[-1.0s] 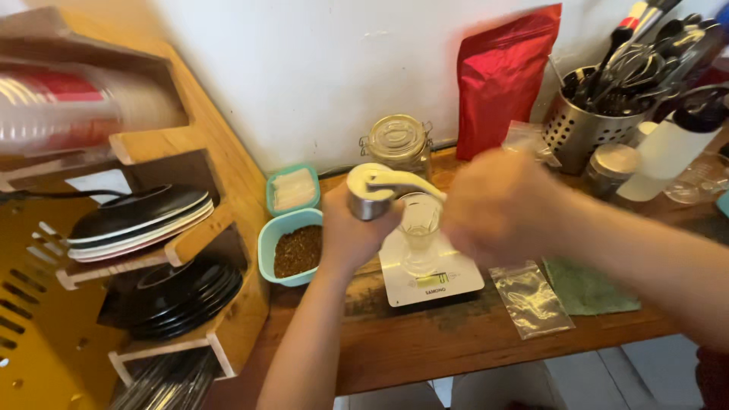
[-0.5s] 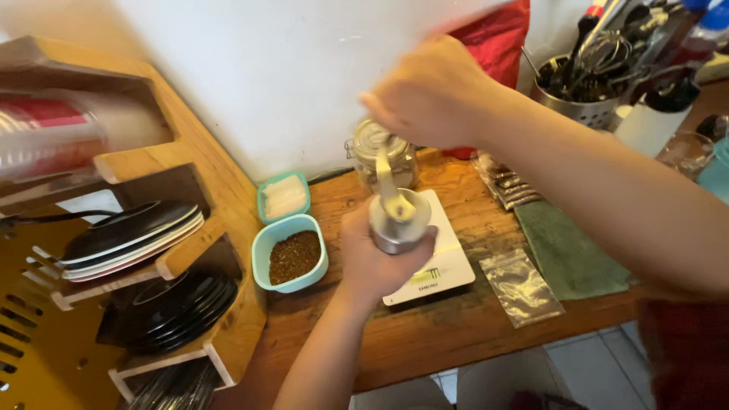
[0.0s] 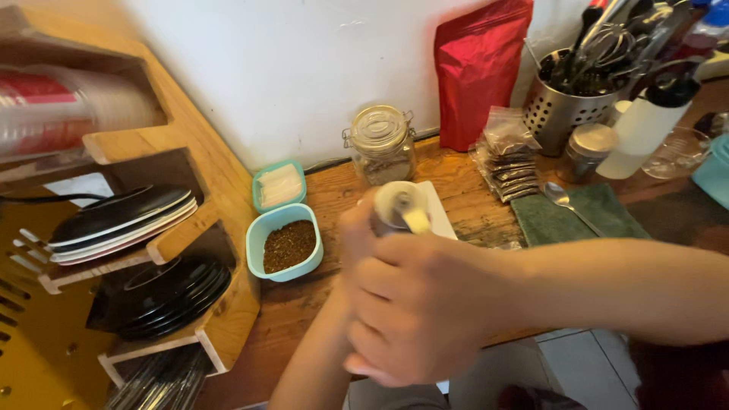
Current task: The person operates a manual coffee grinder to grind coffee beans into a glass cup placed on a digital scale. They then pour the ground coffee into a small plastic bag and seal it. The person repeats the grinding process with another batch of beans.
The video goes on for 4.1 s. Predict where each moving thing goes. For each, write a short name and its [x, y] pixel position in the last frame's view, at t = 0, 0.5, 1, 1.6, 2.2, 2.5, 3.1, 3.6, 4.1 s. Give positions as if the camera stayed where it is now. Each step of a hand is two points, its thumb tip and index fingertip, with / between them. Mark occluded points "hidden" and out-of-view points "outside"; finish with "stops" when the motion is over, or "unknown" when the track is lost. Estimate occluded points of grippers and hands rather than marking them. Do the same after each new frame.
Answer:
stainless steel coffee grinder body: [399, 211] [328, 201] [417, 250] [420, 240] [422, 231] [359, 226] [425, 258] [409, 222] [330, 212]
metal grinder crank handle with black knob: [418, 221] [354, 162] [387, 215] [409, 226] [437, 241] [358, 172] [394, 204] [432, 240] [359, 181]
left hand: [411, 218]/[418, 205] [368, 195]/[348, 184] [422, 229]/[406, 244] [423, 231]/[415, 241] [432, 243]/[410, 215] [369, 216]/[364, 223] [395, 230]/[397, 230] [416, 223]/[400, 202] [361, 201]/[341, 198]
right hand: [336, 360]/[390, 330] [386, 137]/[431, 156] [329, 128]/[371, 144] [313, 242]/[343, 246] [313, 337]/[361, 312] [375, 113]/[400, 132] [338, 185]/[351, 204] [366, 353]/[410, 337] [399, 152]/[430, 172]

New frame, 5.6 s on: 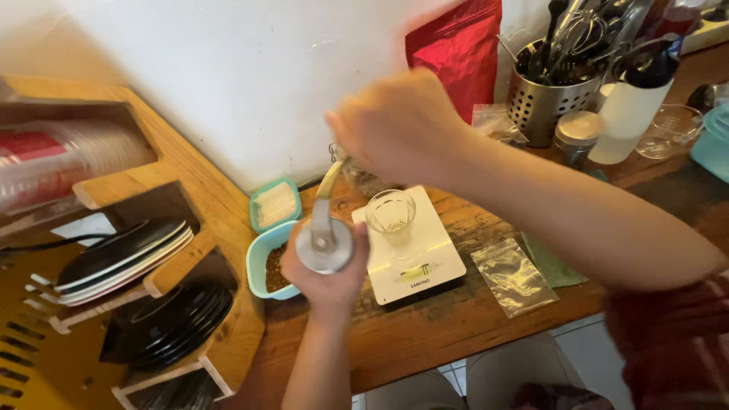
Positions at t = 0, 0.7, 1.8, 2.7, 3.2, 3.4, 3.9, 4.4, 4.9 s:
stainless steel coffee grinder body: [325, 246] hidden [331, 219] [335, 222] [339, 230] [341, 238] [369, 267] [383, 252] [391, 258]
metal grinder crank handle with black knob: [326, 190] hidden [467, 119] [452, 189] [455, 198] stops
left hand: [369, 226]/[353, 235] [342, 211]/[359, 237] [361, 210]/[335, 208] [365, 209]/[339, 210] [332, 211]/[351, 206] [312, 221]/[356, 212] [386, 301]/[390, 273] [426, 253]/[415, 241] [437, 288]/[420, 264]
right hand: [349, 128]/[370, 149] [326, 216]/[334, 224] [481, 160]/[480, 144] [467, 210]/[472, 198] [420, 230]/[439, 200] [383, 288]/[396, 243] [394, 333]/[380, 315] [391, 302]/[369, 268] [415, 311]/[421, 284]

